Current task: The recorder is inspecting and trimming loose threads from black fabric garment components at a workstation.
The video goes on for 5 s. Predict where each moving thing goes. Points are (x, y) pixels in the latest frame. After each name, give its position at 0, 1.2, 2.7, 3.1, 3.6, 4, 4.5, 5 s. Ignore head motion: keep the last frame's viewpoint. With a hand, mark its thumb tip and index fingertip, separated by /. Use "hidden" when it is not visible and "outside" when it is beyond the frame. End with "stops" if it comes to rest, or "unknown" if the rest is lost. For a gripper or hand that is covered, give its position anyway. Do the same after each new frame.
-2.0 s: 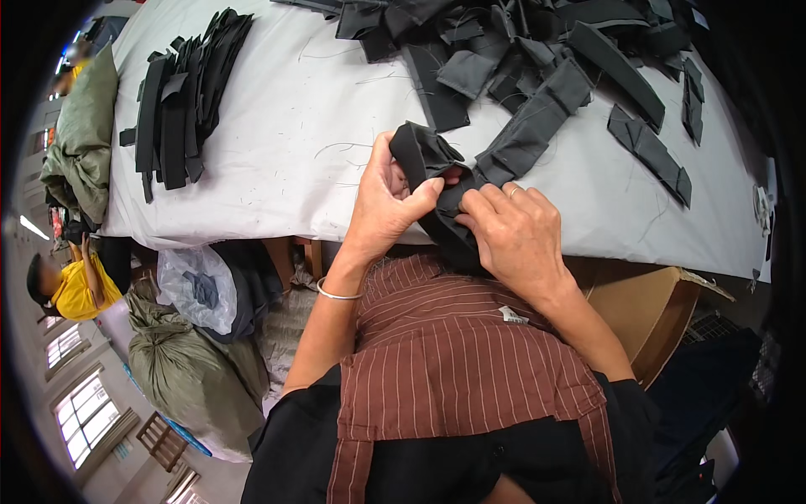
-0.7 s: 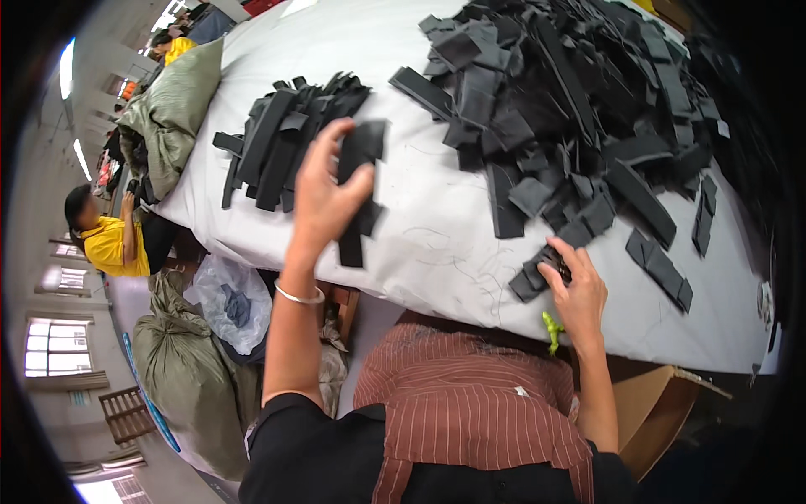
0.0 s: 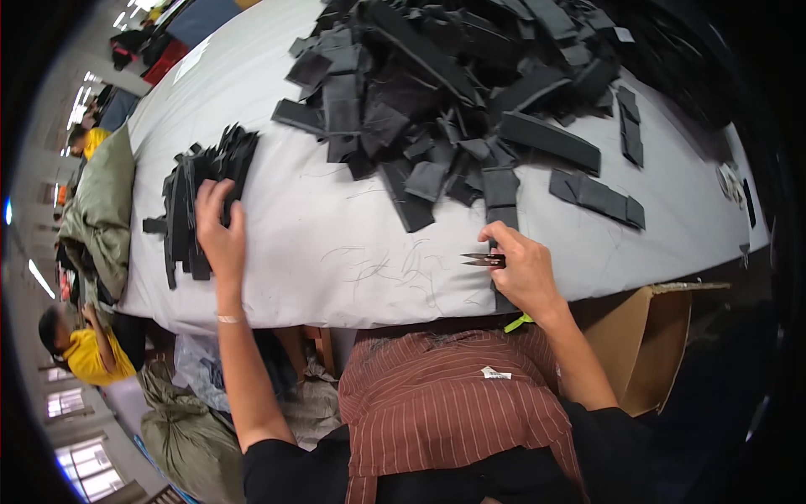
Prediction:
black fabric strip: (229, 204) (265, 198) (265, 198) (272, 190) (167, 225) hidden hidden hidden
black fabric strip: (502, 227) (414, 279) (435, 301) (435, 296) (437, 302) (437, 250) (385, 235) (388, 228)
thread snips with neon yellow cord: (489, 260) (494, 232) (498, 239) (513, 234) (513, 241) (539, 219) (493, 253) (478, 268)
left hand: (234, 204)/(229, 181) (386, 237)/(422, 235) (388, 254)/(389, 229) (284, 209)/(274, 179) (182, 220)/(176, 203) (339, 277)/(350, 255) (428, 269)/(427, 238) (375, 257)/(394, 225)
right hand: (494, 258)/(489, 244) (484, 240)/(484, 228) (476, 241)/(475, 230) (482, 240)/(482, 228) (482, 248)/(481, 233) (509, 217)/(507, 210) (464, 260)/(464, 258) (444, 283)/(446, 275)

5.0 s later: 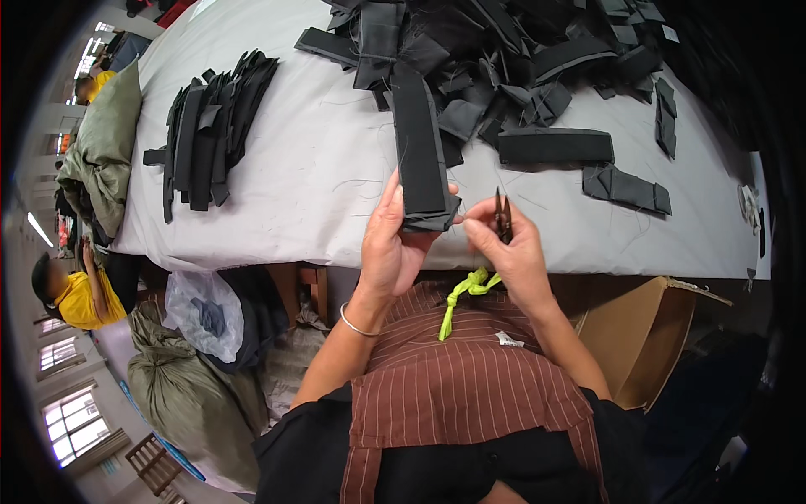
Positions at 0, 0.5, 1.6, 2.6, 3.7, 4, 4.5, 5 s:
black fabric strip: (419, 149) (441, 170) (435, 187) (433, 202) (412, 201) (412, 205) (418, 209) (408, 200)
thread snips with neon yellow cord: (502, 217) (466, 191) (461, 210) (479, 171) (475, 210) (468, 229) (463, 231) (439, 263)
left hand: (394, 189)/(416, 161) (414, 204)/(440, 181) (441, 233)/(439, 207) (435, 246)/(435, 224) (413, 242)/(414, 211) (410, 246)/(413, 217) (416, 255)/(420, 226) (423, 246)/(415, 222)
right hand: (465, 228)/(467, 220) (455, 197)/(461, 186) (452, 217)/(461, 210) (474, 174)/(479, 168) (465, 217)/(472, 204) (460, 234)/(466, 219) (459, 237)/(463, 225) (437, 274)/(442, 257)

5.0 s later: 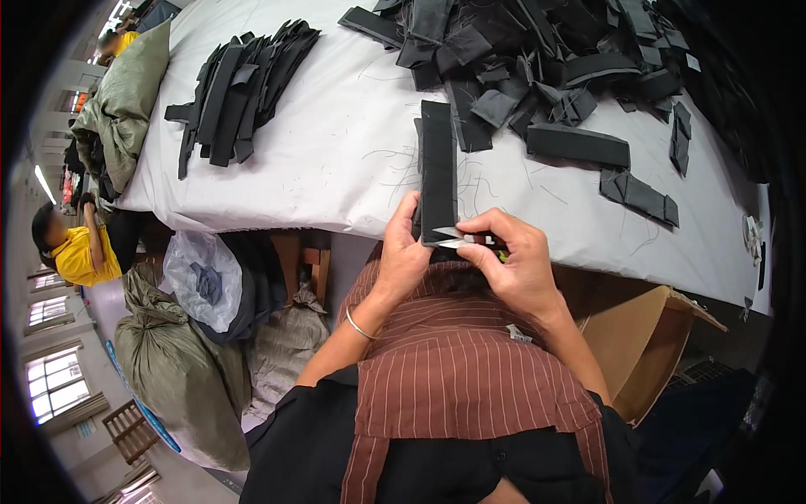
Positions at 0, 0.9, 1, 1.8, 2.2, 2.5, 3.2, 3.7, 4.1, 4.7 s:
black fabric strip: (438, 176) (438, 177) (443, 173) (451, 201) (455, 196) (461, 201) (464, 207) (465, 208) (455, 180) (447, 187)
thread snips with neon yellow cord: (463, 238) (461, 236) (464, 232) (518, 152) (510, 194) (496, 205) (488, 201) (488, 200) (504, 234) (535, 250)
left hand: (447, 222)/(441, 199) (446, 225)/(440, 204) (448, 228)/(443, 205) (426, 239)/(442, 208) (446, 214)/(449, 189) (448, 217)/(459, 194) (454, 224)/(463, 199) (458, 226)/(467, 202) (446, 215)/(440, 189) (445, 240)/(442, 238)
right hand: (461, 249)/(467, 232) (463, 236)/(460, 213) (466, 235)/(462, 212) (482, 155)/(495, 173) (495, 200)/(506, 176) (495, 213)/(498, 192) (485, 208)/(491, 196) (484, 204)/(490, 193) (473, 242)/(466, 197) (490, 256)/(482, 239)

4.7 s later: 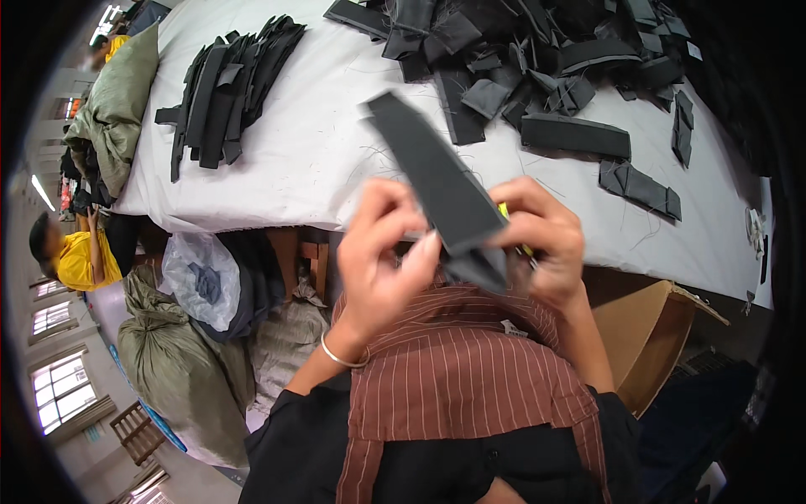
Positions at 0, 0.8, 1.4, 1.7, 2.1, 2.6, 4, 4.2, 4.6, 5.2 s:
black fabric strip: (436, 184) (460, 181) (448, 176) (451, 177) (463, 244) (446, 231) (444, 220) stops
thread snips with neon yellow cord: (529, 249) (505, 222) (504, 234) (492, 244) (538, 236) (511, 175) (497, 162) (484, 163) (479, 161) (488, 179)
left hand: (434, 240)/(431, 238) (441, 220)/(455, 207) (460, 216)/(448, 213) (461, 217)/(449, 214) (453, 214)/(433, 168) (439, 185)/(457, 177) (445, 161)/(443, 167) (446, 160)/(443, 166) (447, 160)/(444, 169) (428, 155)/(439, 165)
right hand: (482, 255)/(473, 239) (471, 224)/(474, 218) (497, 240)/(505, 218) (489, 255)/(497, 240) (489, 233)/(493, 226) (499, 186)/(504, 161) (492, 169)/(495, 154) (486, 170)/(489, 155) (486, 166)/(487, 155) (478, 185)/(483, 167)

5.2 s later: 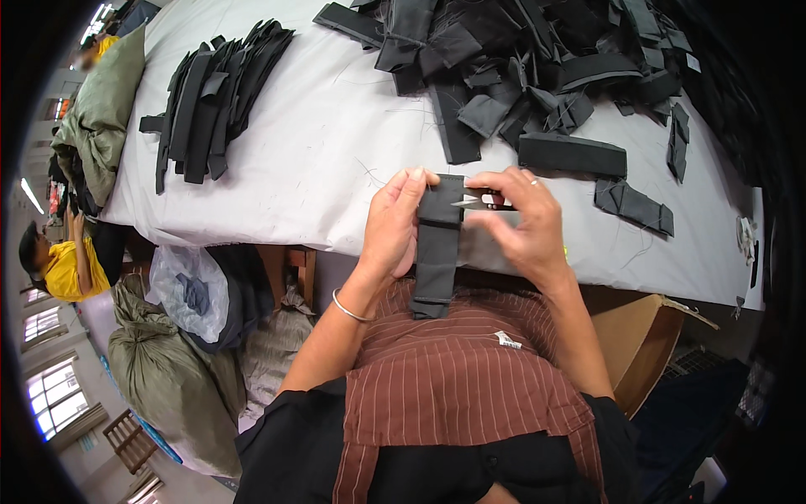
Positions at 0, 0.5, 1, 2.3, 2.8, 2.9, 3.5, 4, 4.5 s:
black fabric strip: (437, 246) (426, 230) (426, 236) (433, 241) (428, 241) (426, 241) (428, 267) (436, 217) (448, 205)
thread snips with neon yellow cord: (485, 202) (483, 183) (453, 217) (440, 228) (479, 207) (482, 207) (486, 253) (504, 231) (456, 289)
left hand: (423, 174)/(434, 184) (418, 173)/(431, 177) (413, 181)/(416, 188) (411, 182)/(435, 180) (405, 183)/(430, 183) (402, 183)/(427, 182) (398, 220)/(408, 208) (414, 272)/(428, 270) (417, 224)/(425, 211)
right hand: (474, 207)/(480, 189) (469, 195)/(475, 177) (455, 220)/(459, 211) (438, 235)/(445, 221) (467, 210)/(471, 205) (465, 210)/(472, 203) (455, 251)/(467, 261) (483, 229)/(460, 211) (457, 283)/(442, 279)

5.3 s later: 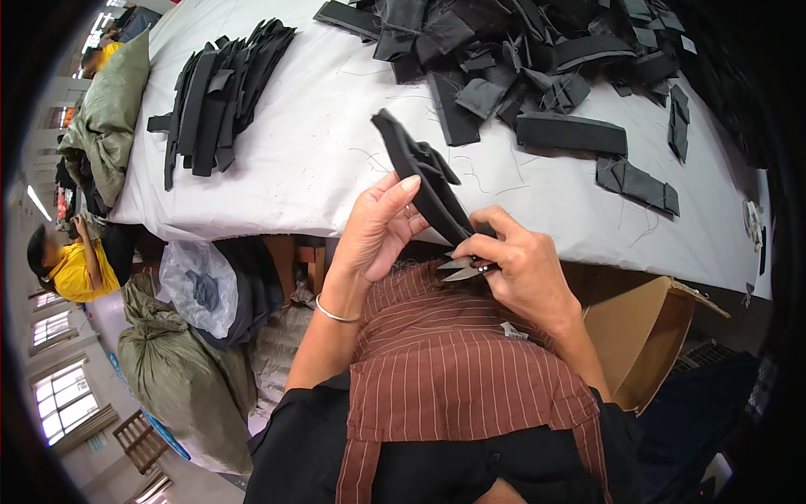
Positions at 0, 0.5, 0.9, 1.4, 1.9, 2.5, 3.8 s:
black fabric strip: (426, 179) (404, 176) (392, 166) (400, 171) (402, 176) (409, 181) (447, 234)
thread snips with neon yellow cord: (469, 267) (495, 218) (494, 201) (489, 202) (477, 196) hidden (473, 171)
left hand: (415, 177)/(425, 177) (413, 192)/(401, 176) (421, 196)/(399, 169) (436, 206)/(418, 168) (436, 209)/(420, 174) (440, 218)/(418, 180) (448, 224)/(433, 168)
right hand: (484, 261)/(465, 255) (479, 226)/(478, 205) (483, 208)/(490, 194) (479, 204)/(486, 193) (474, 202)/(478, 192) (460, 196)/(463, 193) (482, 177)/(479, 164)

